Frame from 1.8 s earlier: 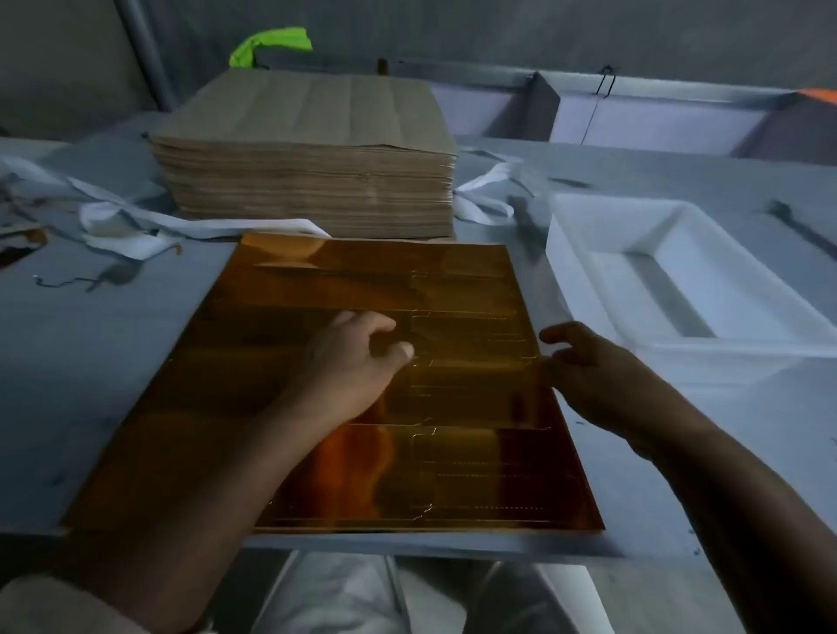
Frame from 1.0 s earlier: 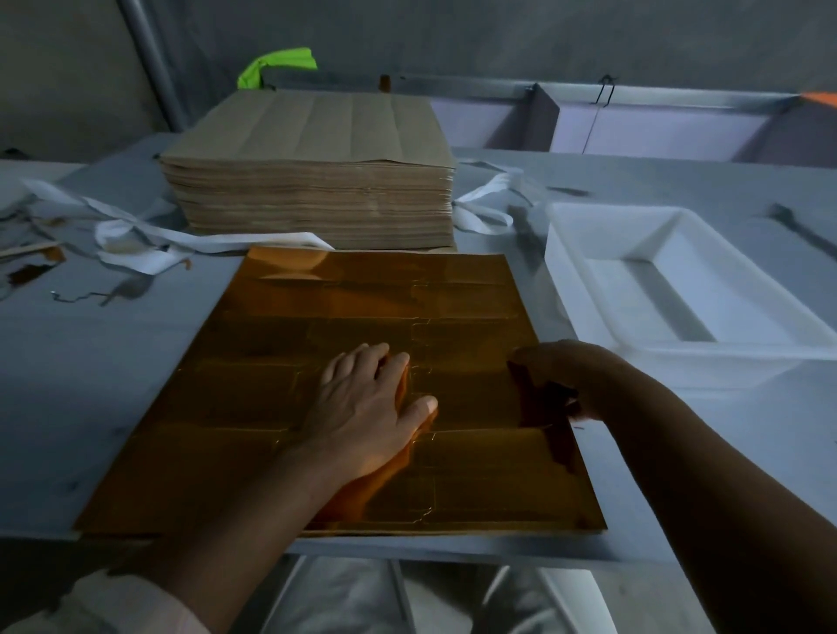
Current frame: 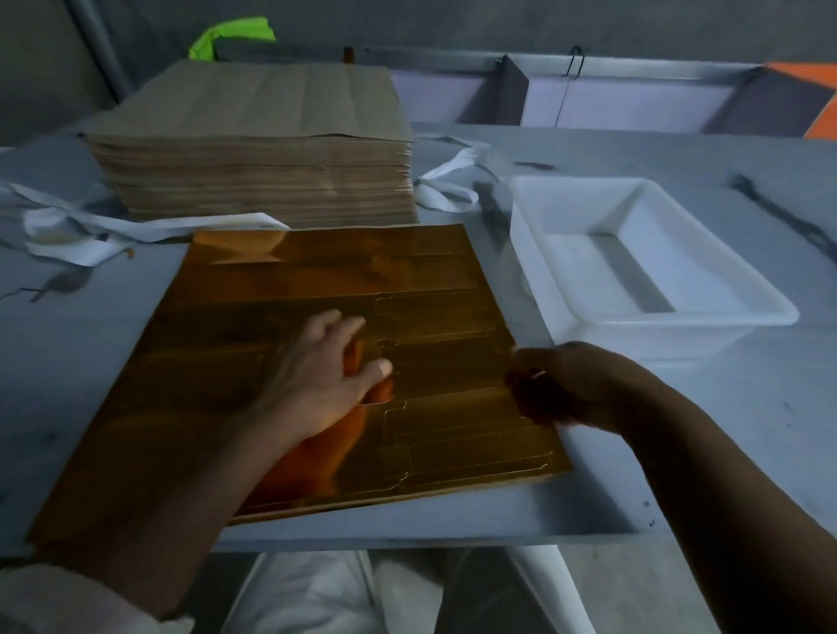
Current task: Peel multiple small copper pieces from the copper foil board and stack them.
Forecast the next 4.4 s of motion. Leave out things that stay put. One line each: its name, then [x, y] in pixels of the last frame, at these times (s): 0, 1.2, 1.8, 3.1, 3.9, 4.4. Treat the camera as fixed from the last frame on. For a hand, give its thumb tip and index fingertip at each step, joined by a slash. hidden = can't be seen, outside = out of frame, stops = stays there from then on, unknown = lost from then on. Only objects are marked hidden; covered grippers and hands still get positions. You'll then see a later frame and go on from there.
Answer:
small copper foil piece: hidden hidden hidden hidden [507, 403] [490, 364]
left hand: [385, 362]/[355, 311] [462, 504]/[438, 366] [542, 456]/[512, 358] [507, 481]/[505, 380] [506, 428]/[494, 431] [489, 399]/[479, 391]
right hand: [507, 351]/[508, 378] [549, 391]/[512, 394] [530, 407]/[498, 405] [565, 364]/[511, 385] [586, 357]/[556, 375] [579, 306]/[545, 343]

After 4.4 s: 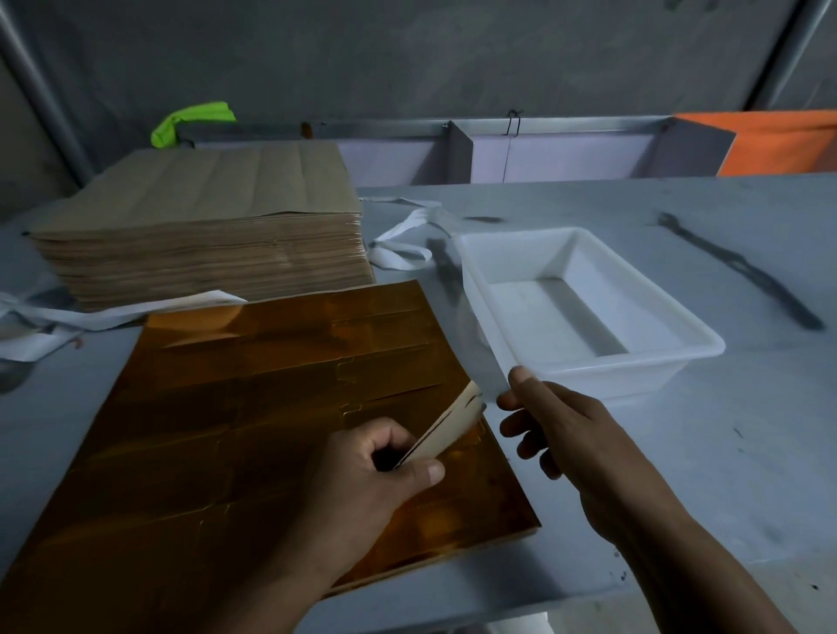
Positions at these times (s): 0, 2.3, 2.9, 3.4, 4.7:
small copper foil piece: [442, 429] [417, 467] [388, 441] [388, 404] [403, 397]
left hand: [444, 466]/[434, 458] [412, 494]/[393, 433] [362, 438]/[341, 401] [370, 410]/[336, 377] [371, 414]/[361, 401]
right hand: [517, 365]/[494, 401] [434, 484]/[433, 446] [496, 436]/[475, 459] [489, 435]/[478, 460] [489, 405]/[508, 391]

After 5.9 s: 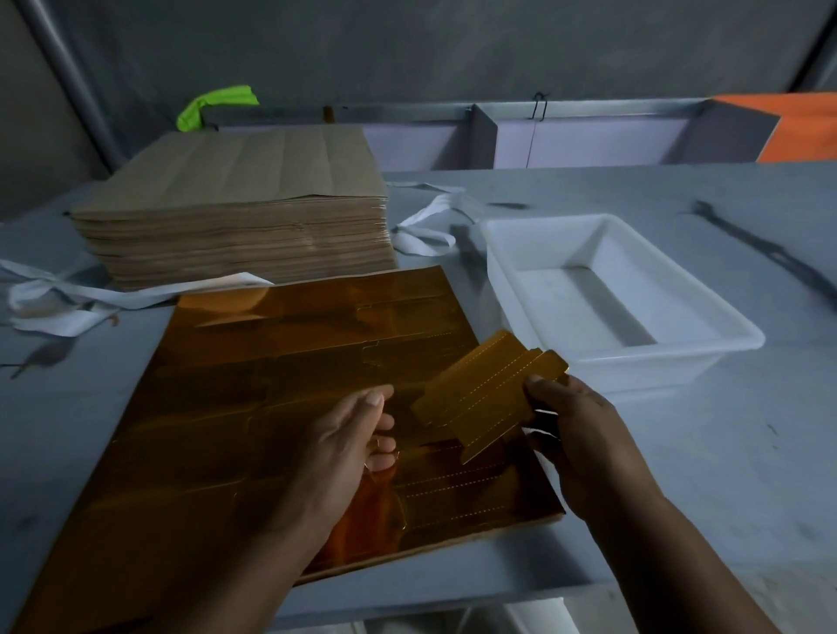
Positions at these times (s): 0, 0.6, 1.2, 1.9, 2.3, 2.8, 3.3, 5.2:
large copper foil board stack: [298, 416] [298, 416] [308, 409] [307, 409] [308, 408] [309, 405] [313, 403] [303, 409]
small copper foil piece: [488, 392] [553, 338] [567, 366] [595, 386] stops
white plastic tub: [605, 302] [610, 271] stops
left hand: [371, 390]/[395, 386] [434, 438]/[417, 391] [452, 448]/[425, 385] [429, 424]/[434, 419] [423, 423]/[430, 417] [413, 405]/[421, 400] [416, 406]/[424, 400] unknown
right hand: [530, 375]/[522, 382] [585, 333]/[584, 329] [597, 361]/[591, 370] [625, 378]/[624, 394] [623, 386]/[655, 381] [561, 373]/[549, 386] [511, 398]/[476, 410] [461, 464]/[461, 426]

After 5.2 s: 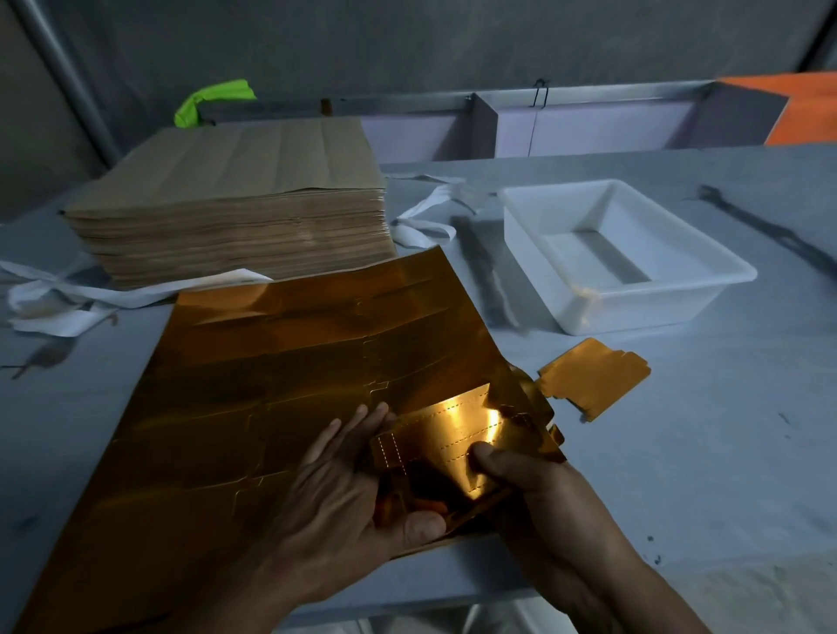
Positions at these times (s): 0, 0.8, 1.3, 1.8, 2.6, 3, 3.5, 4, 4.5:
large copper foil board stack: [301, 405] [310, 404] [306, 400] [307, 397] [314, 394] [314, 394] [314, 394] [314, 394] [305, 401]
small copper foil piece: [445, 438] [422, 423] [401, 409] [376, 378] [469, 363] [578, 358] [584, 371] [594, 370] [599, 377]
right hand: [461, 459]/[462, 420] [483, 445]/[471, 431] [475, 432]/[471, 427] [494, 412]/[469, 435] [549, 370]/[531, 395] [608, 365]/[594, 398] [592, 363]/[606, 354] [563, 379]/[573, 358] [508, 419]/[499, 395]

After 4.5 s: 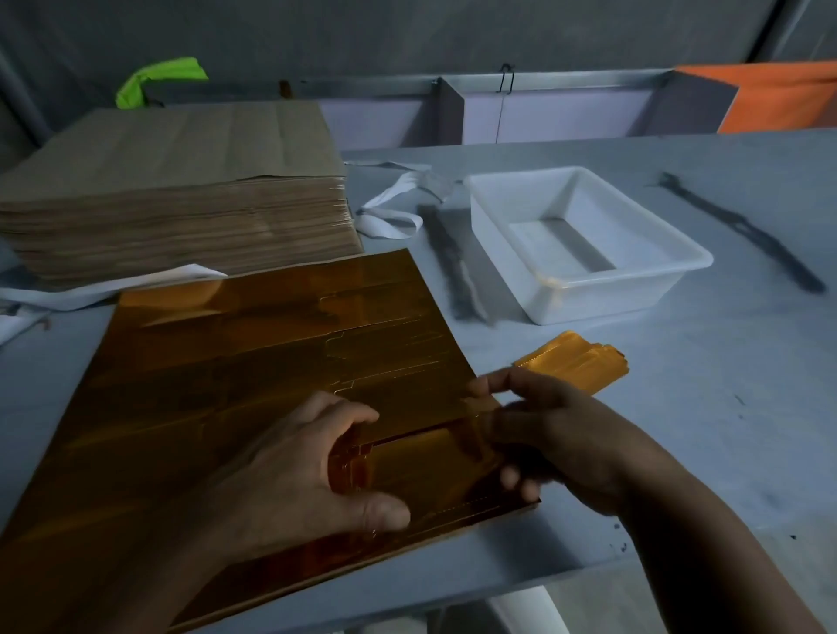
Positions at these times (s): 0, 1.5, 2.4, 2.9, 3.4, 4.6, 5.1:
small copper foil piece: hidden hidden [407, 383] [401, 382] [407, 388] [373, 356] [397, 353]
left hand: [410, 526]/[393, 400] [323, 387]/[326, 411] [393, 439]/[352, 341] [387, 448]/[351, 340] [385, 452]/[354, 341] [333, 361]/[322, 349] [365, 365]/[359, 363]
right hand: [475, 417]/[466, 392] [399, 344]/[392, 370] [417, 381]/[416, 377] [431, 388]/[437, 384] [444, 386]/[431, 381] [468, 347]/[459, 361] [453, 325]/[453, 359]

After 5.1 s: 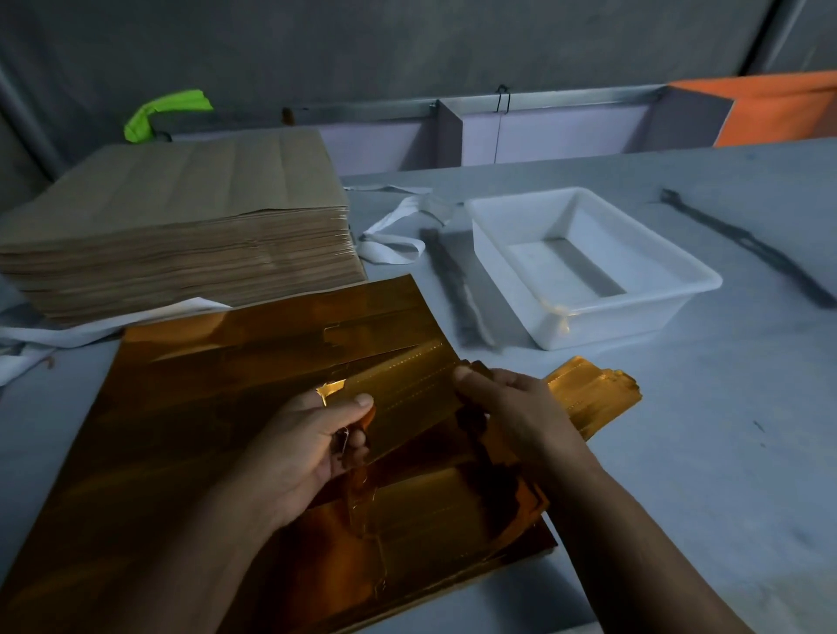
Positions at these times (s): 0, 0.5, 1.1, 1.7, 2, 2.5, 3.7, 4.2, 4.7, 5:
large copper foil board stack: [268, 444] [268, 444] [268, 444] [268, 444] [268, 444] [271, 441] [278, 439] [288, 429] stops
small copper foil piece: [403, 395] [444, 396] [520, 372] [594, 387] [582, 383] stops
left hand: [371, 403]/[364, 399] [383, 402]/[385, 402] [380, 415]/[393, 415] [399, 399]/[396, 390] [394, 402]/[374, 361] [392, 393]/[385, 368] [322, 383]/[323, 348] [323, 382]/[325, 348] [288, 355]/[309, 335] [323, 359]/[367, 331]
right hand: [459, 359]/[460, 393] [496, 369]/[485, 389] [568, 356]/[563, 372] [631, 367]/[640, 404] [624, 363]/[654, 364] [507, 372]/[505, 386] [392, 378]/[387, 380] [407, 369]/[399, 378] [408, 376]/[400, 384] [405, 373]/[396, 390]

